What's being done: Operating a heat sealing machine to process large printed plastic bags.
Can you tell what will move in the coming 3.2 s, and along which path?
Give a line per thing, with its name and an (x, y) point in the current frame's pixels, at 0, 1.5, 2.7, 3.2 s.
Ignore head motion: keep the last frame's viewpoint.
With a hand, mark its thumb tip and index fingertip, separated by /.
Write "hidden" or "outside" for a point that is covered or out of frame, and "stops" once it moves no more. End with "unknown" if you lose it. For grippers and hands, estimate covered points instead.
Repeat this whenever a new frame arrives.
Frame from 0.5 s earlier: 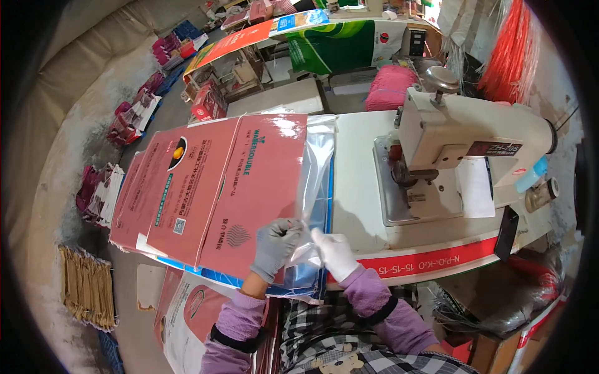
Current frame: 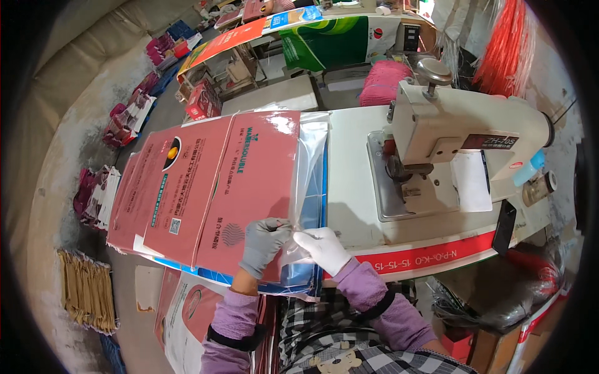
pink printed plastic bag with clear liner: (225, 190) (232, 216) (235, 225) (338, 237)
left hand: (289, 228)/(291, 227) (212, 308)/(211, 299) (191, 126)/(197, 118) (365, 170)/(374, 158)
right hand: (297, 235)/(297, 246) (276, 238)/(275, 229) (328, 279)/(325, 261) (408, 312)/(407, 299)

